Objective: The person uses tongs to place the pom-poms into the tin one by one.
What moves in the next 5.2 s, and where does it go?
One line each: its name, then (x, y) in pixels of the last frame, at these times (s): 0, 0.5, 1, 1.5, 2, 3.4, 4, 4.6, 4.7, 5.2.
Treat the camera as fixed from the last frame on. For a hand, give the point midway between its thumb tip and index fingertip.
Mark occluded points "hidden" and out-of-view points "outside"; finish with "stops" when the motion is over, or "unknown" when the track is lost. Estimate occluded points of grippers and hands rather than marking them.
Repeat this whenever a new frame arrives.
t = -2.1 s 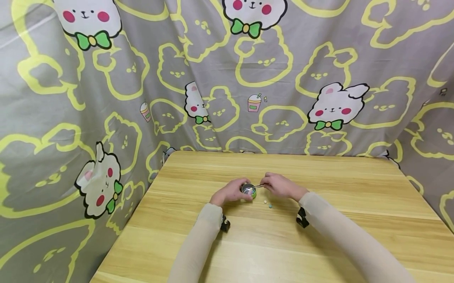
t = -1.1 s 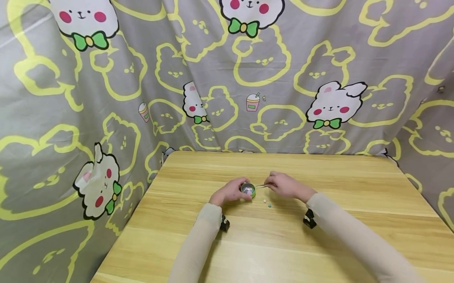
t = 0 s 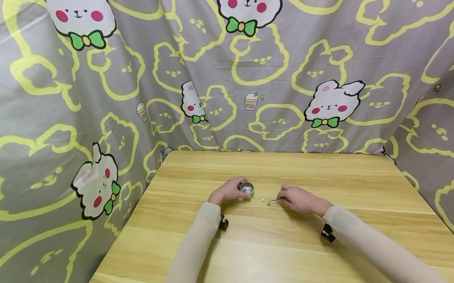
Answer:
small metal tongs: (276, 200) (276, 199) (277, 200) (277, 199) (279, 198) (277, 197) (275, 195) (271, 189) (269, 188) (263, 184)
teal pom-pom: (269, 204) (269, 204) (269, 204) (269, 204) (271, 203) (268, 200) (266, 197) (262, 190) (260, 189) (253, 186)
right hand: (280, 203) (280, 202) (281, 202) (281, 201) (282, 201) (282, 200) (280, 197) (274, 191) (273, 190) (266, 186)

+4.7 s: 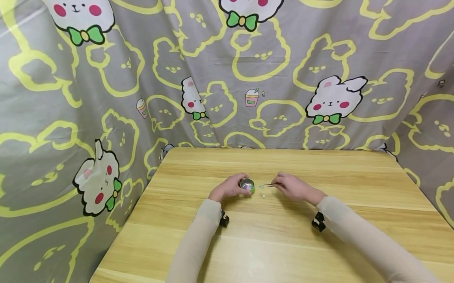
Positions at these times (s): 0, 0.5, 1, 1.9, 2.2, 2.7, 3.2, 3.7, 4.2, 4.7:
small metal tongs: (270, 185) (264, 181) (260, 180) (259, 182) (260, 182) (261, 181) (269, 186) (272, 192) stops
teal pom-pom: (261, 186) (254, 182) (250, 182) hidden hidden hidden hidden hidden hidden hidden
right hand: (274, 187) (267, 183) (263, 182) (263, 184) (263, 184) (263, 183) (271, 188) (276, 195) stops

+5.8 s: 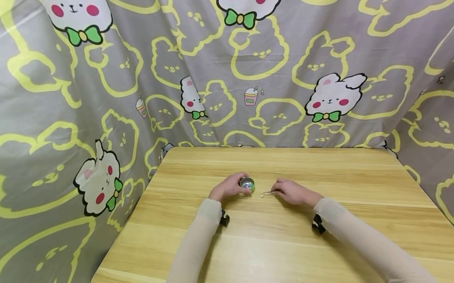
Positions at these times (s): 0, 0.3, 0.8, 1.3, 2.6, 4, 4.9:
small metal tongs: (270, 192) (268, 192) (268, 189) (267, 191) (271, 185) (259, 177) (257, 178)
pale yellow pom-pom: (262, 196) (262, 196) (262, 196) (262, 196) (262, 187) (250, 179) hidden
right hand: (274, 194) (273, 195) (274, 191) (271, 193) (274, 187) (262, 179) (259, 180)

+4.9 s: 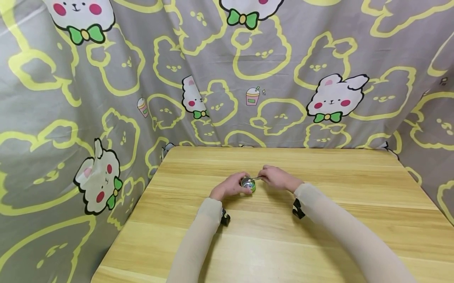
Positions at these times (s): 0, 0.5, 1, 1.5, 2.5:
small metal tongs: (258, 178) (259, 178) (262, 175) (282, 174) (295, 182)
right hand: (260, 180) (260, 181) (265, 177) (285, 177) (299, 187)

